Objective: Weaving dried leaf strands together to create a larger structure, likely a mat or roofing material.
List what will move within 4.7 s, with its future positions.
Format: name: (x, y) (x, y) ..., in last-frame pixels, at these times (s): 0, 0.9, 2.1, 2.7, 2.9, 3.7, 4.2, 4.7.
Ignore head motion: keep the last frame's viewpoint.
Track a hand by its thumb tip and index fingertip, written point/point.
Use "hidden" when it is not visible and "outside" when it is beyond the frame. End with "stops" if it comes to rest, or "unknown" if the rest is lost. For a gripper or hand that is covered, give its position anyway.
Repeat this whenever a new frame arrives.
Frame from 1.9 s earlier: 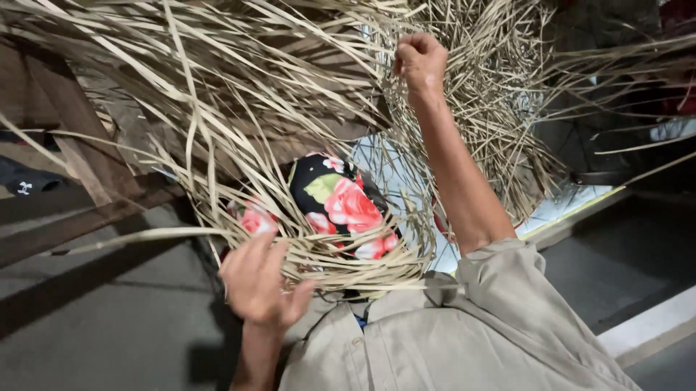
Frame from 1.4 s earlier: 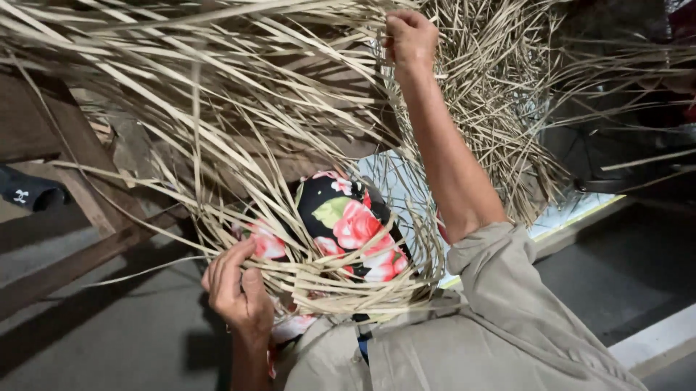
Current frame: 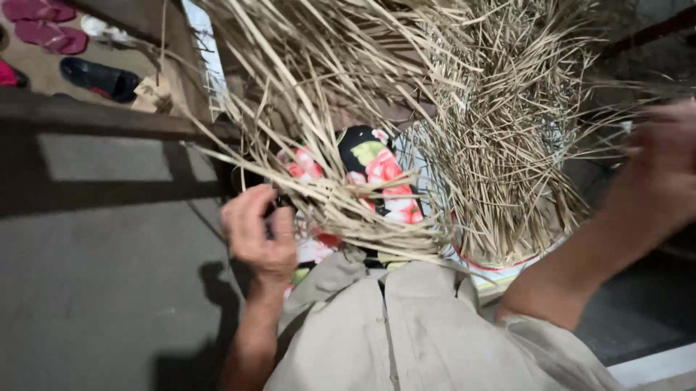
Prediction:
partly woven bundle of dried leaf strands: (332, 198) (332, 198) (332, 198) (328, 201) (332, 204) (328, 201) (312, 212) (317, 218)
single dried leaf strand: hidden (372, 209) (362, 211) (328, 202) (342, 175) hidden hidden hidden
left hand: (292, 201)/(280, 189) (347, 207)/(364, 202) (247, 96)/(189, 80) (328, 207)/(326, 209) (313, 216)/(312, 224) (315, 208)/(313, 202) (306, 214)/(307, 215) (308, 216)/(308, 212)
right hand: outside/(655, 121) (393, 222)/(392, 222) (471, 249)/(465, 238) (338, 189)/(340, 190) (393, 122)/(392, 122) (346, 233)/(341, 202) (318, 216)/(318, 210) (304, 208)/(300, 206)

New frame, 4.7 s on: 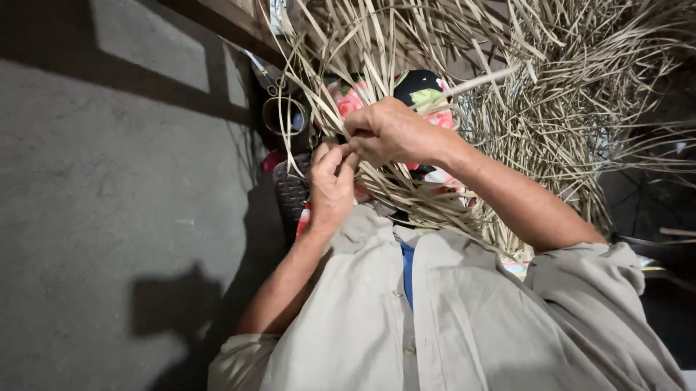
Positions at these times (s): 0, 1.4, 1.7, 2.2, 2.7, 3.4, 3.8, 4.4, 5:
partly woven bundle of dried leaf strands: (364, 163) (370, 162) (378, 164) (377, 161) (378, 161) (380, 164) (385, 159) (385, 163) (387, 166)
left hand: (355, 158)/(357, 154) (361, 154)/(362, 161) (366, 156)/(365, 163) (367, 156)/(367, 160) (364, 152)/(368, 159) (374, 156)/(372, 162) (370, 157)/(362, 174) (383, 155)/(377, 164) (392, 150)/(373, 170)
right hand: (354, 148)/(351, 146) (375, 150)/(370, 154) (369, 150)/(357, 138) (362, 148)/(361, 142) (389, 159)/(382, 145) (390, 158)/(386, 163) (397, 144)/(400, 138) (395, 185)/(398, 181) (403, 191)/(401, 189)

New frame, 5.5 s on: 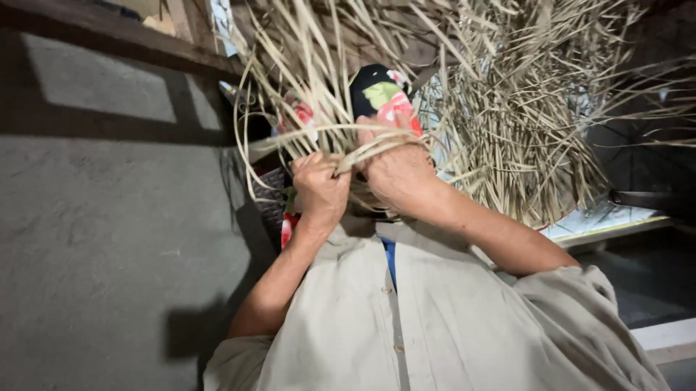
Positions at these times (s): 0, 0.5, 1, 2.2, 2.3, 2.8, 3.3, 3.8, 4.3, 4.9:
single dried leaf strand: hidden hidden hidden (501, 11) (565, 48) (345, 175) (244, 183) (304, 147) (325, 159) (359, 168)
left hand: (354, 160)/(345, 172) (243, 96)/(247, 111) (330, 141)/(320, 144) (279, 147)/(285, 151) (276, 156)/(277, 150) (352, 180)/(343, 187) (16, 291)/(38, 300) (342, 187)/(350, 184) (186, 81)/(197, 82) (216, 77)/(145, 62)
right hand: (359, 169)/(356, 153) (376, 184)/(379, 181) (369, 184)/(385, 183) (624, 94)/(631, 90) outside (357, 187)/(355, 190) (419, 126)/(412, 125) (386, 245)/(384, 241) (513, 251)/(498, 242) (535, 210)/(524, 202)

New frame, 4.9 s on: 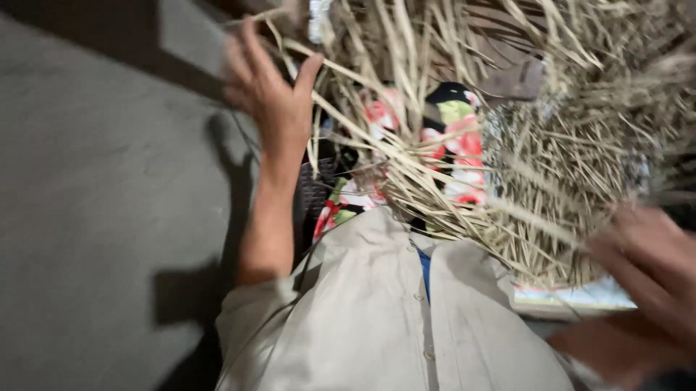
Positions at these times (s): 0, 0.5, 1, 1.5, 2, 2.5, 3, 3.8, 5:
partly woven bundle of dried leaf strands: (405, 163) (401, 164) (394, 161) (387, 160) (381, 160) (387, 163) stops
single dried leaf strand: (424, 174) (408, 161) (409, 143) hidden hidden hidden hidden hidden hidden
left hand: (316, 56)/(263, 27) (412, 165)/(411, 158) (378, 163)/(378, 164) (378, 163)/(378, 164) (377, 159)/(376, 162) (377, 160)/(379, 158) (378, 161)/(383, 158) (383, 162)/(378, 166) (383, 149)/(380, 173)
right hand: (587, 261)/(577, 250) (412, 163)/(418, 161) (430, 146)/(427, 135) (394, 180)/(397, 171) (386, 159)/(379, 153) (384, 153)/(375, 152) (397, 168)/(385, 165) (383, 204)/(389, 187) (394, 162)/(404, 158)

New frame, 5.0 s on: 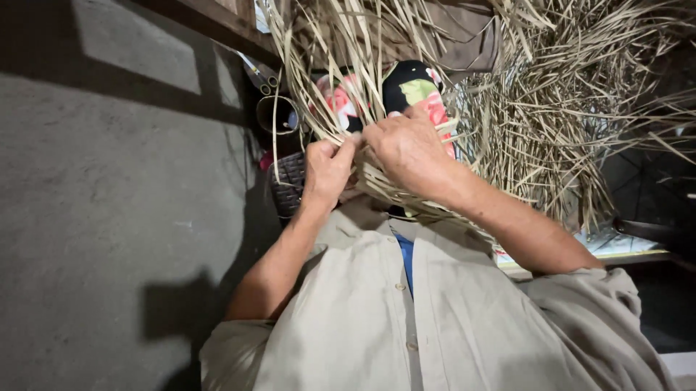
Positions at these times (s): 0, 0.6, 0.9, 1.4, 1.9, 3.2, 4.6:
partly woven bundle of dried leaf strands: (364, 152) (374, 158) (368, 164) (374, 163) (366, 169) (374, 168) (375, 129)
left hand: (355, 140)/(355, 165) (369, 159)/(364, 145) (356, 139)/(354, 149) (370, 157)/(361, 158) (364, 165)/(352, 166) (303, 190)/(342, 197) (321, 94)/(341, 107)
right hand: (369, 152)/(378, 146) (382, 196)/(380, 190) (385, 193)/(387, 192) (378, 159)/(393, 151) (367, 185)/(372, 180) (427, 176)/(408, 145) (418, 134)/(419, 118)

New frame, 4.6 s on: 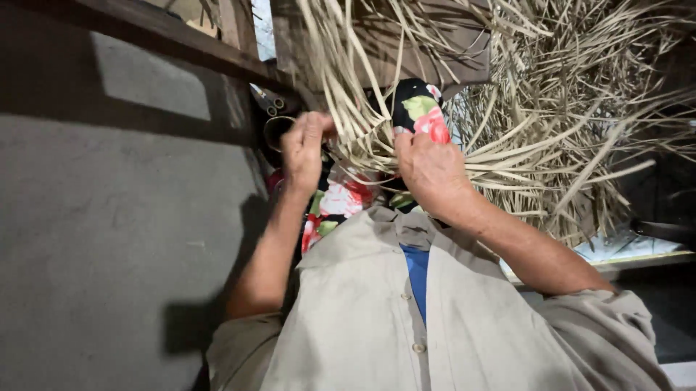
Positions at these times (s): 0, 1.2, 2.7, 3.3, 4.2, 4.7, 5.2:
partly woven bundle of dried leaf strands: (370, 147) (369, 150) (379, 133) (380, 131) (365, 144) (371, 149) (371, 149)
single dried leaf strand: hidden hidden hidden outside (409, 96) (372, 185) (316, 185)
left hand: (314, 118)/(335, 128) (361, 142)/(350, 137) (366, 127)/(356, 113) (371, 126)/(362, 119) (304, 139)/(308, 133) (385, 183)/(371, 206) (191, 211)/(212, 247)
right hand: (412, 148)/(412, 133) (430, 186)/(435, 184) (509, 57)/(513, 41) (488, 42)/(488, 51) outside (385, 195)/(388, 201) (440, 167)/(435, 164)

